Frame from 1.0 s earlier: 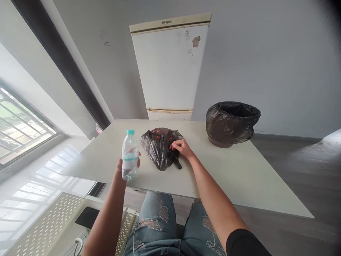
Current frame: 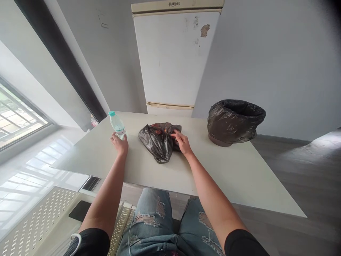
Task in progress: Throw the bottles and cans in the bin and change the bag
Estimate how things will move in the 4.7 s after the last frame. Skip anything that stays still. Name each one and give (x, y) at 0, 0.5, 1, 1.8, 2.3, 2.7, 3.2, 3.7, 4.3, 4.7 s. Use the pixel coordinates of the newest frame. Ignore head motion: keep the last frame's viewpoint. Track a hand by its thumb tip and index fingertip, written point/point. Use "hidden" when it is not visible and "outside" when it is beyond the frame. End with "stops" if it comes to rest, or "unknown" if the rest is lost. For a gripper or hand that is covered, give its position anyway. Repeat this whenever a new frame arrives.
clear plastic bottle with teal cap: hidden hidden hidden hidden hidden hidden (199, 138) (168, 150) (125, 142) (97, 143)
black plastic trash bag: (159, 142) (160, 141) (166, 138) (167, 139) (166, 139) (166, 139) (170, 138) (162, 134) (165, 141) (167, 138)
left hand: (125, 136)/(116, 132) (142, 137)/(140, 131) (151, 137)/(154, 132) (147, 140)/(151, 137) (147, 140)/(151, 140) (147, 140)/(152, 140) (150, 138)/(152, 135) (142, 135)/(150, 140) (131, 147)/(124, 140) (113, 148)/(94, 145)
right hand: (175, 135)/(171, 138) (172, 140)/(178, 139) (170, 140)/(169, 137) (178, 140)/(178, 143) (172, 139)/(167, 137) (173, 147)/(171, 134) (209, 128)/(204, 130) (184, 131)/(180, 129) (174, 137)/(176, 145) (175, 139)/(172, 129)

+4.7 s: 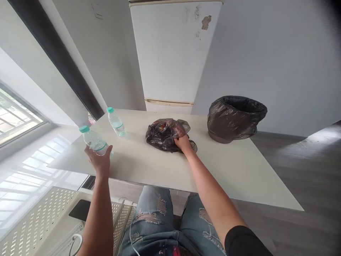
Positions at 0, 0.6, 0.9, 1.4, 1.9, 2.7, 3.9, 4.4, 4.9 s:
orange soda can: hidden hidden hidden (183, 130) (209, 130) (140, 127) stops
black plastic trash bag: (167, 135) (168, 136) (167, 136) (170, 135) (173, 137) (170, 138) (181, 144) (183, 146) (183, 151)
left hand: (112, 146)/(92, 143) (111, 146)/(94, 144) (125, 142)/(125, 139) (165, 137)/(165, 130) (164, 142)/(166, 135) (149, 131)/(139, 126) (166, 140)/(168, 135) (162, 143)/(167, 132) (161, 142)/(166, 136)
right hand: (175, 136)/(172, 126) (172, 134)/(172, 126) (171, 136)/(170, 129) (178, 130)/(181, 126) (220, 127)/(208, 122) (184, 133)/(182, 138) unknown

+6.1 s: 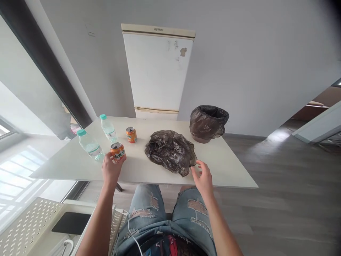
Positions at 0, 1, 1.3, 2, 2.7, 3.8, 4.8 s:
orange soda can: (118, 151) (125, 152) stops
black plastic trash bag: (170, 151) (171, 157) (166, 158) (178, 165) (177, 162) (183, 175) (175, 162)
left hand: (124, 157)/(114, 153) (161, 179)/(163, 179) (139, 163)/(139, 163) (147, 173)/(146, 174) unknown
right hand: (193, 167)/(195, 163) (184, 175)/(179, 171) (190, 158)/(193, 154) unknown

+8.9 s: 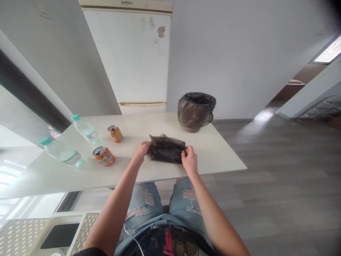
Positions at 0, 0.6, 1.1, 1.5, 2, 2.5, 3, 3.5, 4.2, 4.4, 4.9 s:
black plastic trash bag: (167, 149) (167, 147) (167, 146) (165, 151) (166, 165) (163, 157) stops
left hand: (150, 141)/(151, 144) (169, 153)/(168, 142) (169, 153)/(169, 142) (161, 172)/(162, 160) (153, 183)/(163, 173) (151, 159)/(151, 160) (162, 159)/(162, 149) stops
right hand: (184, 150)/(184, 151) (171, 150)/(170, 142) (171, 151)/(171, 143) (171, 171)/(170, 159) (193, 173)/(175, 164) (176, 157)/(176, 160) (164, 158)/(160, 150) stops

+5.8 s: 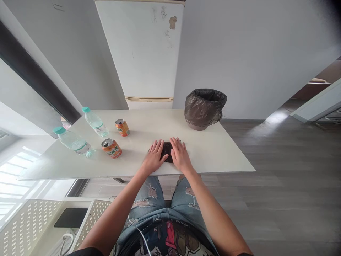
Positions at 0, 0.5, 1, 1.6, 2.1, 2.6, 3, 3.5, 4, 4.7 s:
black plastic trash bag: (167, 151) (168, 151) (168, 162) (175, 154) (171, 154) (168, 155) (170, 155) (207, 148) (218, 151) (218, 151)
small bin lined with black bag: (205, 109) (205, 109) (205, 109) (205, 109) (205, 109) (205, 109) (205, 109) (205, 109) (205, 109) (187, 117)
left hand: (166, 154)/(164, 141) (146, 145)/(150, 144) (149, 160)/(160, 157) (167, 152)/(166, 150) (164, 152)/(167, 148) (151, 150)/(155, 148) stops
right hand: (173, 150)/(170, 139) (160, 164)/(160, 154) (176, 174)/(169, 171) (183, 155)/(183, 156) (171, 161)/(167, 151) (168, 162)/(166, 149) (162, 163)/(156, 155) (199, 149)/(197, 143) (212, 137)/(216, 125) (189, 111)/(185, 110)

